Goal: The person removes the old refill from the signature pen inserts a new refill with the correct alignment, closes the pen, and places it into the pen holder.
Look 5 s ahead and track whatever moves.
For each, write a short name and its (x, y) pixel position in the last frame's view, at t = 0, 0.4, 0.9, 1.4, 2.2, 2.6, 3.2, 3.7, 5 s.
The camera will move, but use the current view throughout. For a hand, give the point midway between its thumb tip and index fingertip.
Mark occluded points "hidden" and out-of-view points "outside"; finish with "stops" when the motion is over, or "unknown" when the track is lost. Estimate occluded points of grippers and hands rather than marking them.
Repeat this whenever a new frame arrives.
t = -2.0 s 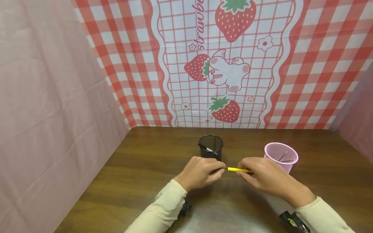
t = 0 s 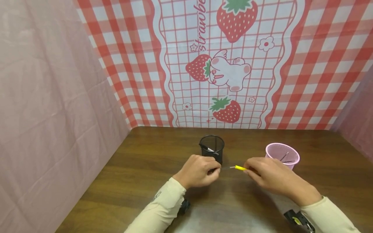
yellow pen barrel: (242, 169) (241, 170) (242, 171) (243, 175) (242, 179) (243, 181) (244, 184) stops
thin pen refill: (225, 168) (225, 167) (225, 167) (225, 167) (226, 168) (225, 168) (226, 168) (226, 169) (231, 176)
left hand: (221, 169) (221, 169) (221, 168) (222, 168) (222, 169) (223, 168) (224, 169) (223, 170) (227, 175)
right hand: (247, 172) (247, 174) (247, 175) (248, 178) (248, 183) (249, 184) (249, 185) (247, 180) (241, 176)

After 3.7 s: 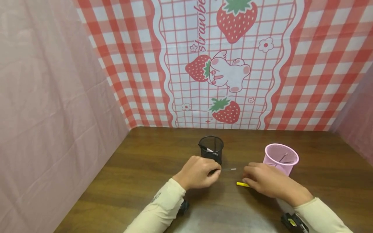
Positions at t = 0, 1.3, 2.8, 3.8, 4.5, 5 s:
thin pen refill: (226, 170) (230, 176) (231, 176) (230, 176) (232, 174) (236, 173)
right hand: (247, 181) (240, 177) (239, 178) (240, 177) (242, 177) (244, 174)

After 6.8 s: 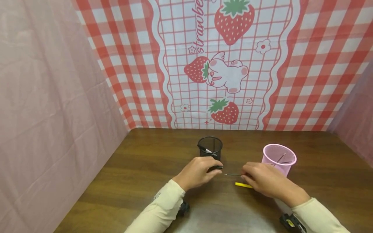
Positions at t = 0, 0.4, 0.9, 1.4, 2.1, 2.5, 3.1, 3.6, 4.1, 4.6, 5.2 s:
thin pen refill: (238, 175) (238, 176) (239, 179) (240, 179) (240, 180) (244, 182) stops
right hand: (246, 177) (246, 177) (247, 179) (248, 180) (248, 179) (250, 174) (254, 166) (266, 157) (270, 155) stops

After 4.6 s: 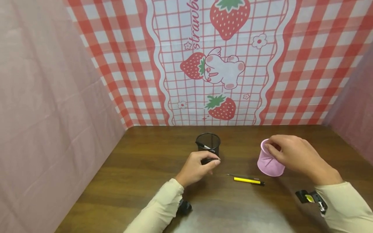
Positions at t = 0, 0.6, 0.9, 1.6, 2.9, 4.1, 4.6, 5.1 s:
thin pen refill: hidden hidden hidden hidden hidden (273, 137) (270, 135) (267, 134)
right hand: (268, 148) (267, 149) (266, 149) (264, 149) (265, 149) (278, 133) (273, 136) (266, 135)

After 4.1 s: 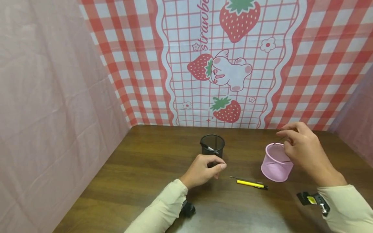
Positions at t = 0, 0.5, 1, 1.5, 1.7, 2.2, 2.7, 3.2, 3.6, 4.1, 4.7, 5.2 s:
thin pen refill: (280, 140) (276, 138) (273, 137) (267, 143) (261, 145) (255, 145) (245, 154) (244, 159) (242, 162) (238, 165) (235, 165) (232, 167)
right hand: (285, 137) (280, 140) (273, 139) (266, 144) (262, 146) (259, 150) (251, 157) (250, 160) (248, 162) (244, 164) (242, 167) (238, 168)

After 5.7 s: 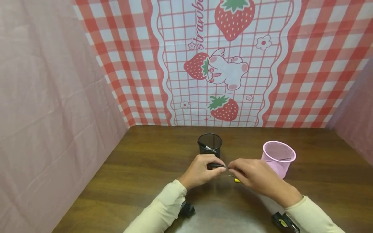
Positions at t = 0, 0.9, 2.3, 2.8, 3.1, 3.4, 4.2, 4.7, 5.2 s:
right hand: (232, 169) (237, 167) (234, 170) (238, 170) (242, 171) (246, 177) (249, 182) stops

